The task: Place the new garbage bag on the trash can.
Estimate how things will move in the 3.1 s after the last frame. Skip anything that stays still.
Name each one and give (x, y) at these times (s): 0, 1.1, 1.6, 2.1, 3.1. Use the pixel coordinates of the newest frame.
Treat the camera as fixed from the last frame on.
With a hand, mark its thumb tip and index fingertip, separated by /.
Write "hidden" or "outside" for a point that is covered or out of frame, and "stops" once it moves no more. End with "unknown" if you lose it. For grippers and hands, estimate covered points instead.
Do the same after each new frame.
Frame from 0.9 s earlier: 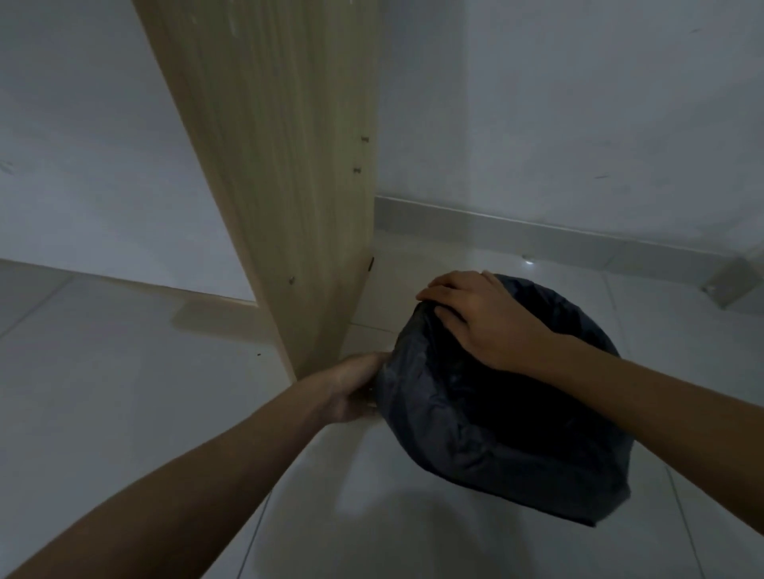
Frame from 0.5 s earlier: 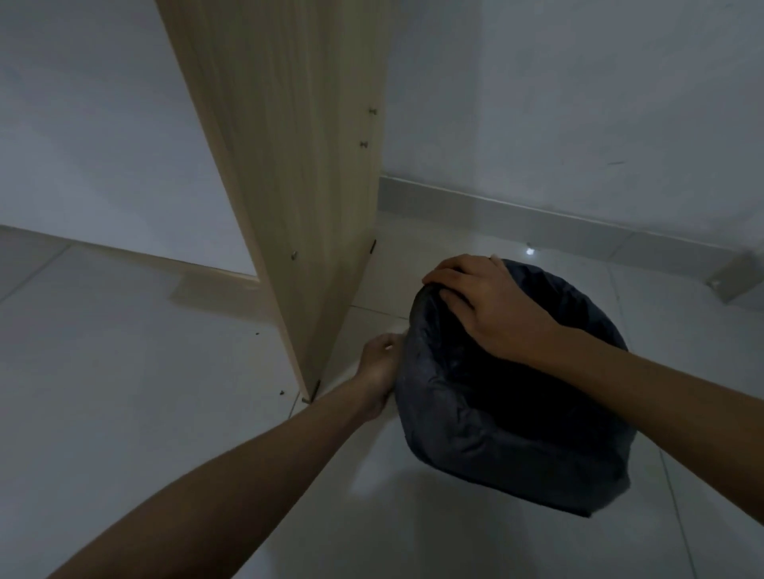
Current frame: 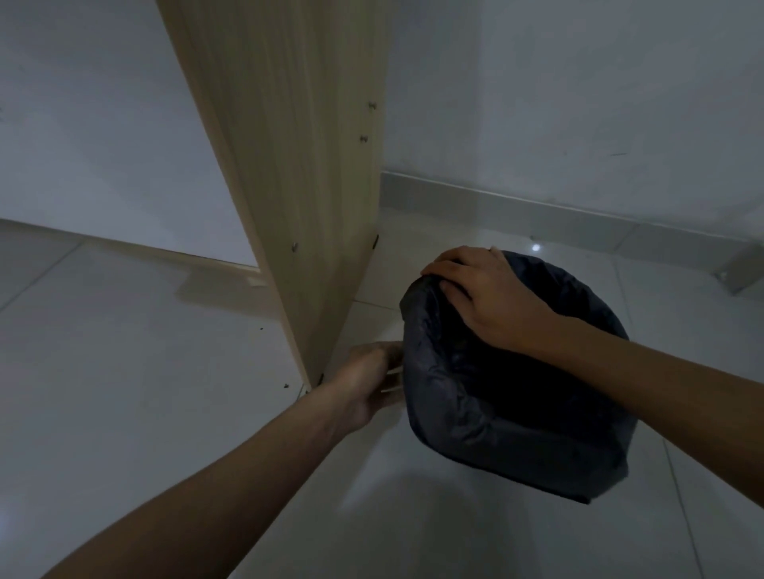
black garbage bag: (517, 375) (512, 364) (491, 368) (506, 360) (501, 360)
left hand: (404, 352)/(421, 354) (372, 333)/(367, 331) (430, 373)/(433, 363) (498, 389)/(481, 371) (454, 364)/(474, 335)
right hand: (444, 282)/(425, 273) (525, 324)/(507, 330) (500, 402)/(492, 393) (519, 388)/(524, 392) (527, 330)/(526, 289)

